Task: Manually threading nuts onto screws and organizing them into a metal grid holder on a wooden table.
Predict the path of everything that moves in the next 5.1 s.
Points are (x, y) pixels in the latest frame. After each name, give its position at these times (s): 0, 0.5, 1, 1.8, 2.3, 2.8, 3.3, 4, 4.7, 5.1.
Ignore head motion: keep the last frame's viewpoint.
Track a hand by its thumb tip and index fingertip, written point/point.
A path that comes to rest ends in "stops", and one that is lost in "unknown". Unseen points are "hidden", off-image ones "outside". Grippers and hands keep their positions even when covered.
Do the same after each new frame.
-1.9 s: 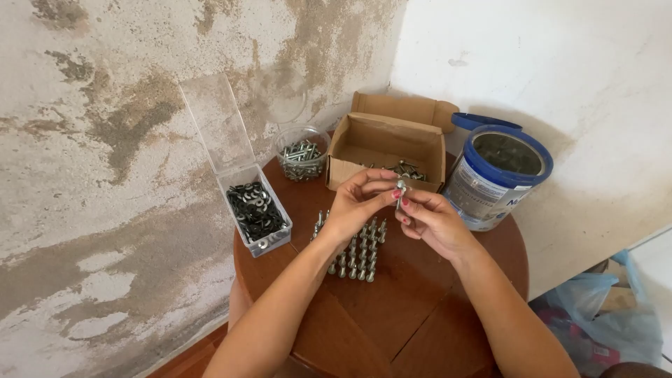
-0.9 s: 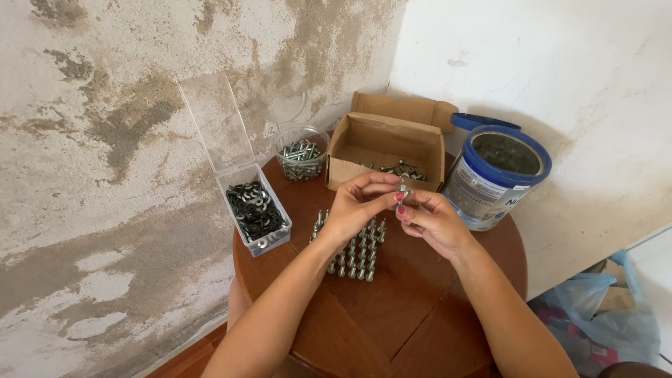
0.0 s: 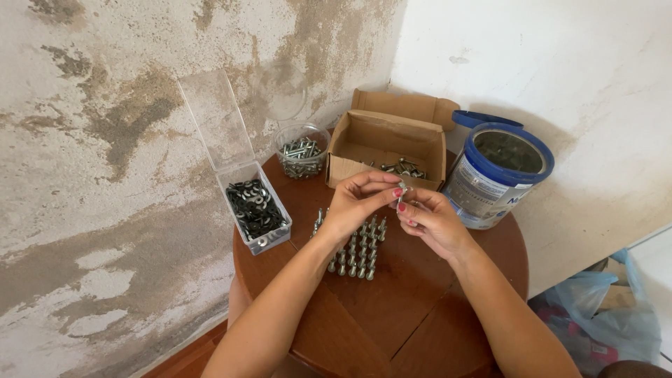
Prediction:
silver screw with fitted washer: (401, 194) (397, 193) (399, 185) (411, 163) stops
silver hex-head screw: hidden hidden hidden hidden (384, 232) (389, 237) (393, 208) (396, 198) (416, 174) (410, 174)
left hand: (403, 192)/(400, 176) (400, 190)/(397, 174) (405, 191)/(396, 171) (387, 182)/(383, 177) (385, 181)/(380, 168) (268, 160)/(260, 147) (255, 202)/(252, 196) (320, 191)/(311, 185) (397, 174)/(395, 157) (399, 186)/(394, 158)
right hand: (397, 207)/(393, 200) (398, 201)/(390, 199) (398, 193)/(391, 186) (387, 225)/(385, 215) (383, 240)/(382, 233) (388, 245)/(385, 238) (391, 218)/(387, 208) (394, 205)/(390, 200) (417, 182)/(423, 173) (419, 181)/(419, 176)

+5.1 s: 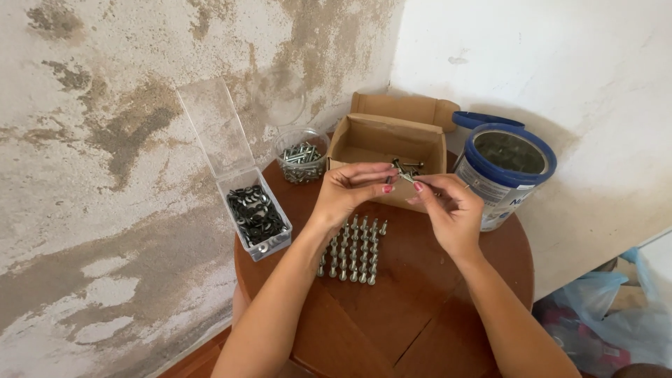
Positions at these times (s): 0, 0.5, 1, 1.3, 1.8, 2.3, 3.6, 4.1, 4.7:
silver hex-head screw: (408, 178) (401, 188) (403, 184) (406, 184) (403, 183) (403, 190) stops
left hand: (397, 191)/(392, 163) (401, 196)/(397, 168) (396, 190)/(390, 165) (399, 190)/(392, 174) (398, 193)/(393, 174) (400, 200)/(395, 178) stops
right hand: (417, 186)/(418, 180) (413, 188)/(418, 176) (412, 190)/(412, 177) (414, 190)/(416, 178) (414, 188)/(413, 180) (417, 183)/(411, 200) (419, 180)/(413, 208) (411, 190)/(412, 182) (417, 181)/(409, 198)

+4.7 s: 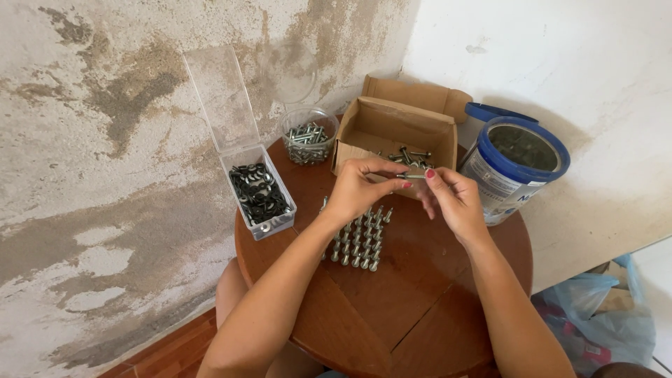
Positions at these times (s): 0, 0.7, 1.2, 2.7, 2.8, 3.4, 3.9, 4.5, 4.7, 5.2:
right hand: (429, 169)/(420, 186) (424, 177)/(419, 180) (431, 173)/(420, 182) (421, 182)/(421, 174) (422, 180)/(420, 177) (429, 169)/(419, 199) (419, 184)/(420, 172) (426, 171)/(417, 199) (429, 166)/(422, 196) (418, 186)/(420, 177)

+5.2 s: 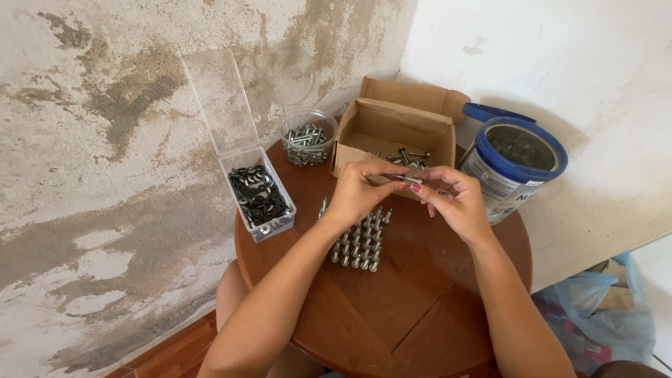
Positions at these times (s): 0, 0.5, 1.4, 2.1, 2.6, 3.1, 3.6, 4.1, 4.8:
right hand: (417, 187)/(419, 177) (423, 173)/(415, 192) (419, 181)/(417, 179) (426, 169)/(416, 200) (418, 183)/(418, 174) (421, 179)/(415, 180) (422, 173)/(415, 197) (414, 184)/(416, 176) (422, 172)/(414, 198)

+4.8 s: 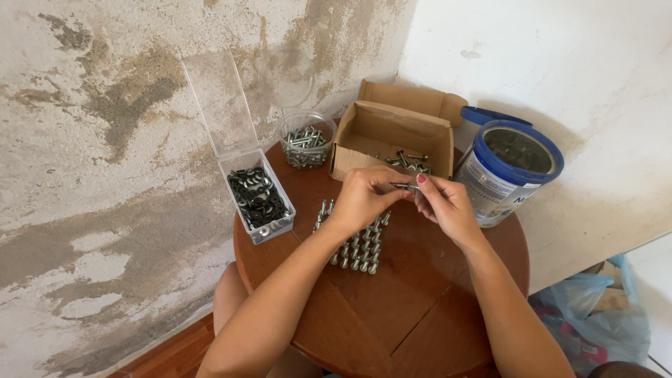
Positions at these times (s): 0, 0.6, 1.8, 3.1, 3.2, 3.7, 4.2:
silver hex-head screw: (405, 186) (403, 182) (401, 182) (409, 172) (410, 179) (416, 184) (415, 186)
black and silver washer: (407, 186) (404, 182) (405, 182) (410, 172) (412, 177) (417, 184) (417, 185)
left hand: (411, 195)/(417, 179) (407, 189)/(410, 174) (405, 190)/(410, 176) (407, 175)/(408, 165) (412, 175)/(414, 170) (415, 185)/(419, 173) (417, 187)/(421, 176)
right hand: (420, 175)/(413, 200) (414, 186)/(416, 177) (416, 182)/(414, 180) (418, 188)/(416, 189) (413, 190)/(408, 183) stops

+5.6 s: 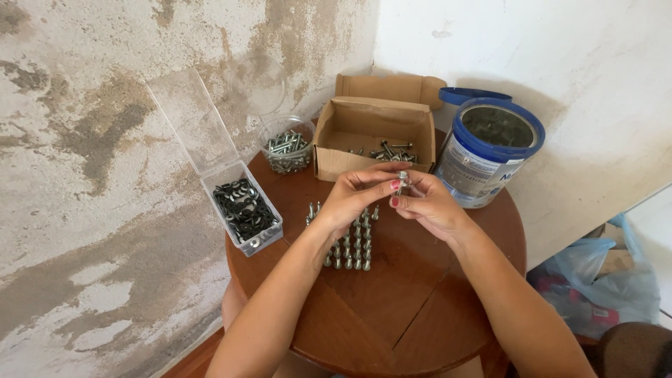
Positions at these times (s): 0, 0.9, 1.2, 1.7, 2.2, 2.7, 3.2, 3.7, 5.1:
right hand: (386, 200)/(386, 187) (389, 200)/(396, 190) (397, 192)/(387, 183) (393, 189)/(390, 188) (388, 193)/(392, 188) (394, 188)/(387, 183) (388, 197)/(392, 189) (394, 189)/(381, 185) (394, 190)/(385, 180)

